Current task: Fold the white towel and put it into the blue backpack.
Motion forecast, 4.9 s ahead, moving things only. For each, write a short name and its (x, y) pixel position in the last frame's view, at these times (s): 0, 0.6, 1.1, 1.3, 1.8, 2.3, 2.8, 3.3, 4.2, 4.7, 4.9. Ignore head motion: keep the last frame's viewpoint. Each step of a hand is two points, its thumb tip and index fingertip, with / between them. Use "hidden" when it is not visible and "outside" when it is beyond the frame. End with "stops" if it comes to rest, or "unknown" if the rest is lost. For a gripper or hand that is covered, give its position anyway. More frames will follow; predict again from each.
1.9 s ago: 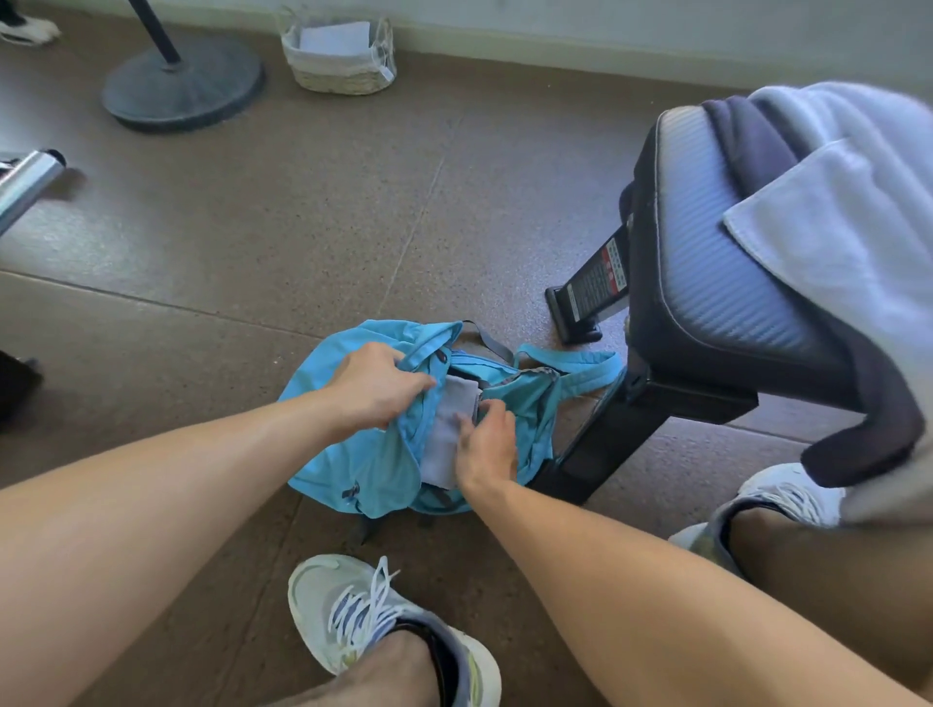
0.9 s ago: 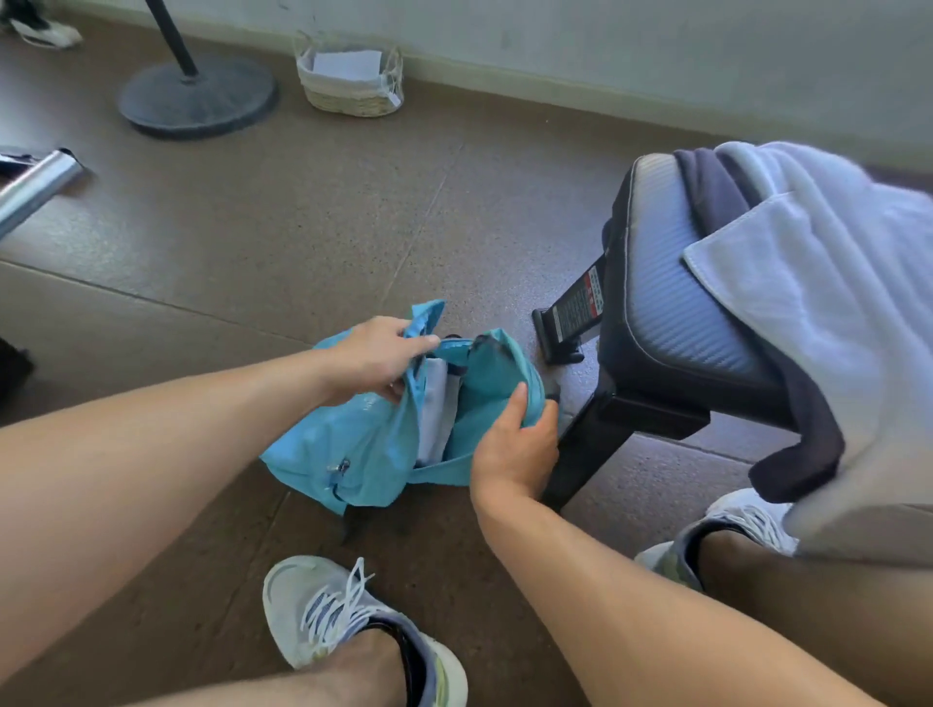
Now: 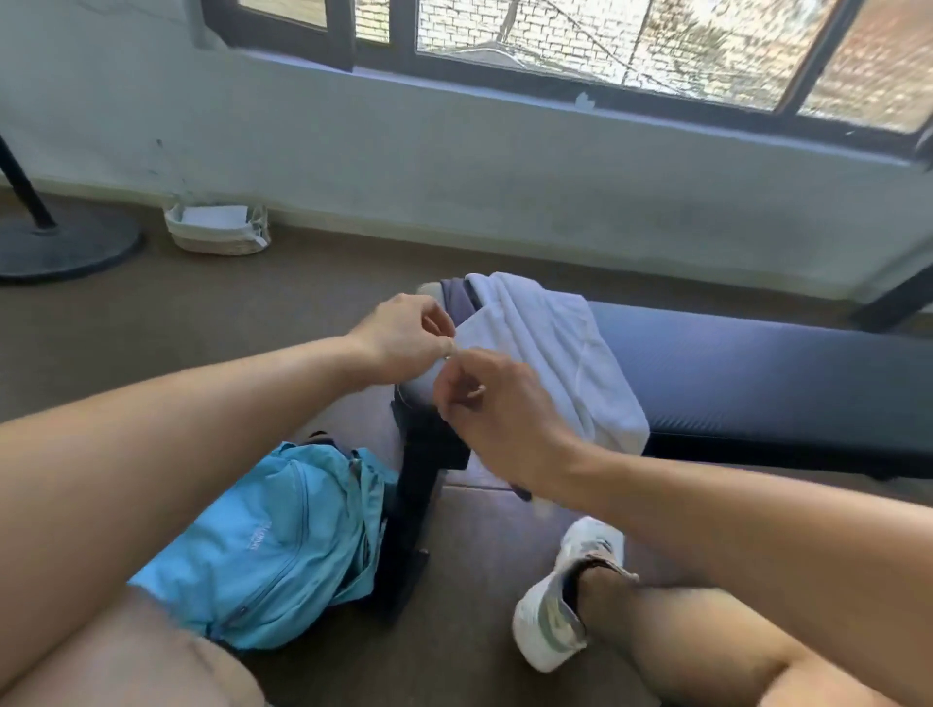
white towel: (571, 357) (552, 393) (553, 401) (561, 394) (581, 365) (596, 336) (563, 390) (565, 350) (513, 336) (507, 350) (500, 349)
white towel: (488, 335) (501, 358) (523, 335) (522, 332) (506, 363) (545, 397) stops
left hand: (452, 343)/(452, 338) (479, 339)/(453, 337) (475, 293)/(468, 306) (450, 289)/(448, 301) (434, 336)/(435, 304) (526, 361)/(521, 301) (524, 322)/(535, 312) (539, 300)/(511, 307) (403, 254)/(388, 268) (509, 311)/(510, 313) (494, 313)/(508, 312)
right hand: (457, 414)/(439, 404) (552, 359)/(539, 349) (551, 340)/(554, 345) (598, 310)/(591, 321) (613, 270)/(621, 235) (651, 266)/(642, 238) (574, 390)/(570, 357) (638, 260)/(644, 270) (680, 272)/(688, 311) (534, 341)/(512, 301) (550, 352)/(516, 313)

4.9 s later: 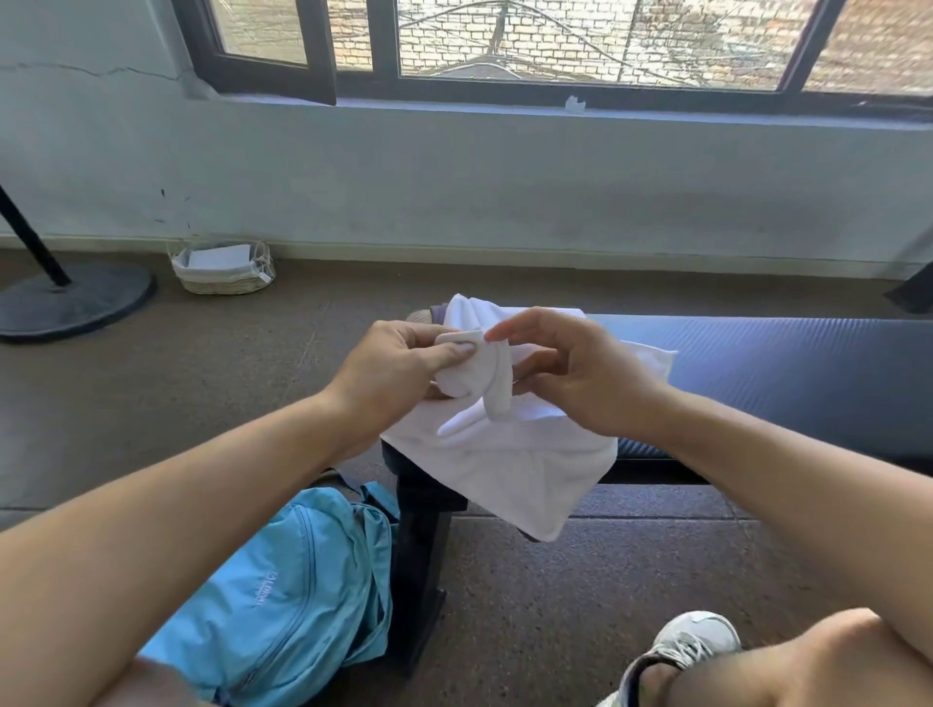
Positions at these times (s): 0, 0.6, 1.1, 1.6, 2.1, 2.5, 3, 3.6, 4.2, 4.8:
white towel: (493, 376) (543, 404) (567, 429) (557, 409) (381, 387) (392, 409) (376, 441) (302, 559) (442, 449) (460, 490)
left hand: (468, 349)/(484, 346) (465, 333)/(497, 355) (488, 360)/(515, 358) (462, 310)/(494, 329) (226, 207)/(253, 251) (239, 256)/(255, 291) (230, 288)/(231, 337) (243, 404)/(249, 408) (300, 351)/(322, 376) (452, 342)/(440, 363)
right hand: (535, 385)/(492, 348) (491, 342)/(513, 348) (495, 328)/(513, 347) (489, 344)/(526, 362) (481, 413)/(519, 391) (517, 358)/(521, 335) (493, 366)/(519, 380) (501, 519)/(516, 507) (535, 373)/(548, 382) (476, 357)/(476, 350)

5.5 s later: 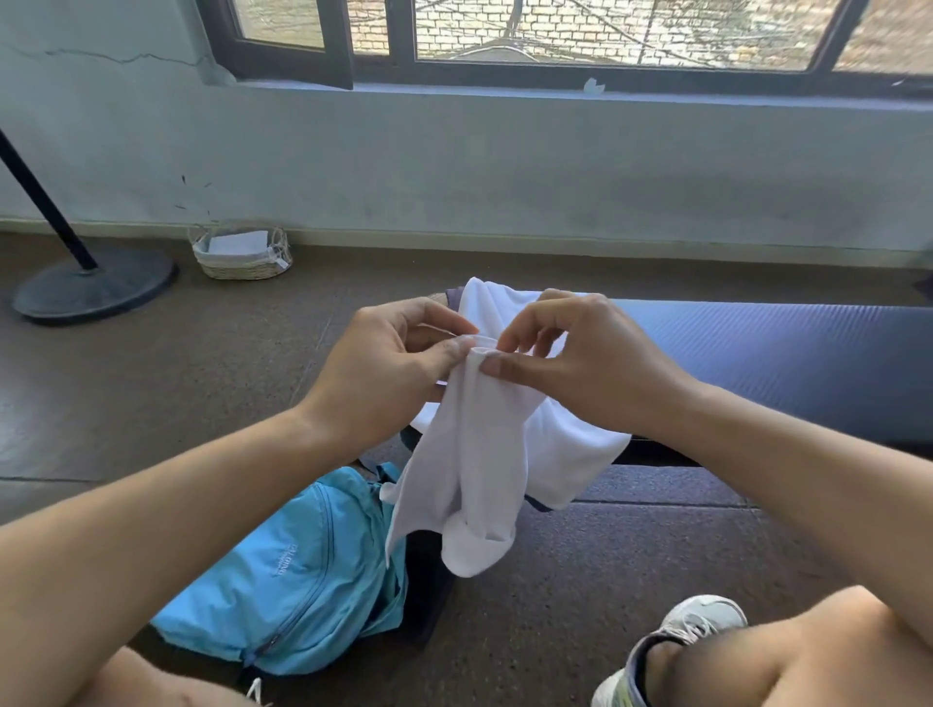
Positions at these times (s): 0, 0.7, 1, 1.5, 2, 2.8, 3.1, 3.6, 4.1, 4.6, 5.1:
white towel: (469, 455) (457, 424) (409, 376) (371, 403) (377, 388) (410, 480) (471, 451) (466, 473) (409, 458) (414, 490) (412, 495)
left hand: (469, 342)/(473, 341) (425, 303)/(420, 296) (343, 249)/(341, 240) (265, 291)/(263, 282) (216, 313)/(214, 301) (397, 311)/(407, 287) (384, 358)/(393, 311) (463, 399)/(438, 370) (455, 382)/(423, 373) (467, 393)/(470, 372) (471, 404)/(445, 387)
right hand: (480, 362)/(502, 364) (486, 345)/(519, 333) (467, 483)/(465, 413) (441, 447)/(473, 413) (528, 356)/(505, 377) (468, 425)/(472, 368) (492, 348)/(516, 339) (455, 375)/(480, 346) (474, 360)/(498, 343) (485, 370)/(490, 355) (485, 369)/(492, 376)

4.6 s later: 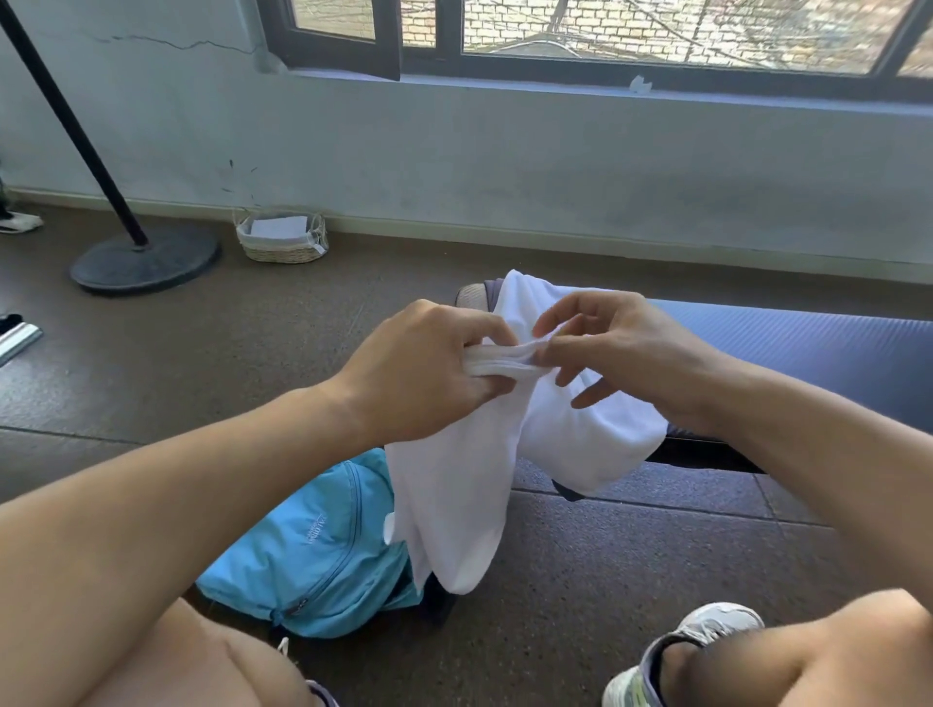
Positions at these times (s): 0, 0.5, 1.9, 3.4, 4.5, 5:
white towel: (456, 466) (455, 470) (484, 464) (473, 449) (412, 460) (503, 447)
left hand: (513, 378)/(516, 358) (516, 388)/(491, 371) (516, 395)/(458, 388) (488, 363)/(481, 360) (488, 398)/(470, 410) (436, 333)/(452, 331)
right hand: (531, 357)/(536, 343) (531, 355)/(538, 363) (516, 374)/(519, 371) (507, 387)/(512, 367) (465, 454)/(456, 396) (486, 459)/(500, 427)

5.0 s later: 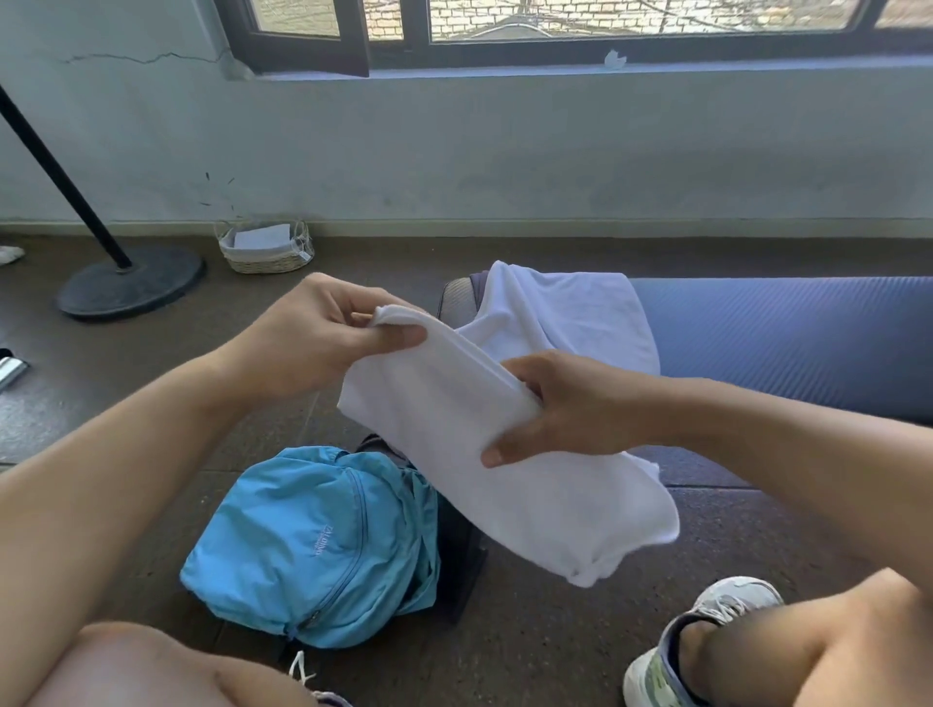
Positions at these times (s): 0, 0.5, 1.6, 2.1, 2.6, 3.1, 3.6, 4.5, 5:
white towel: (496, 445) (498, 387) (478, 408) (454, 431) (475, 423) (524, 471) (506, 448) (504, 440) (487, 433)
left hand: (417, 334)/(435, 330) (380, 326)/(387, 315) (463, 312)/(486, 325) (448, 308)/(467, 333) (481, 344)/(483, 366) (481, 348)/(514, 365) (495, 339)/(528, 361) (490, 338)/(521, 356) (461, 319)/(479, 339)
right hand: (480, 458)/(492, 424) (630, 370)/(613, 355) (551, 331)/(556, 316) (531, 335)/(528, 339) (492, 360)/(495, 323) (515, 336)/(516, 330) (498, 364)/(501, 347) (496, 351)/(510, 351) (538, 396)/(553, 371)

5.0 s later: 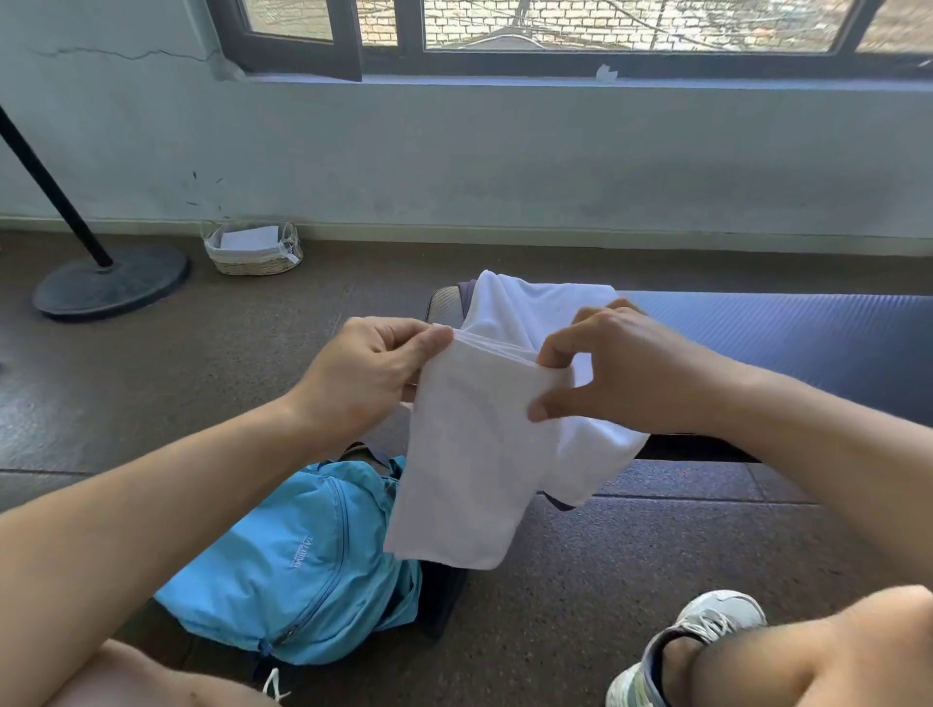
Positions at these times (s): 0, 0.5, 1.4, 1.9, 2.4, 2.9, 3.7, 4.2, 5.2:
white towel: (469, 449) (478, 430) (480, 445) (543, 395) (598, 384) (565, 407) (555, 405) (558, 406) (571, 403)
left hand: (446, 332)/(463, 351) (423, 312)/(434, 340) (482, 455)/(480, 423) (447, 452)/(457, 425) (474, 323)/(471, 324) (482, 318)/(477, 334) (473, 331)/(480, 338) (465, 333)/(473, 343) (491, 325)/(491, 328)
right hand: (522, 411)/(538, 386) (530, 345)/(567, 335) (476, 352)/(503, 355) (620, 253)/(608, 273) (703, 321)/(710, 335) (515, 357)/(508, 338) (480, 330)/(494, 326) (484, 324)/(490, 329) (500, 326)/(495, 324)

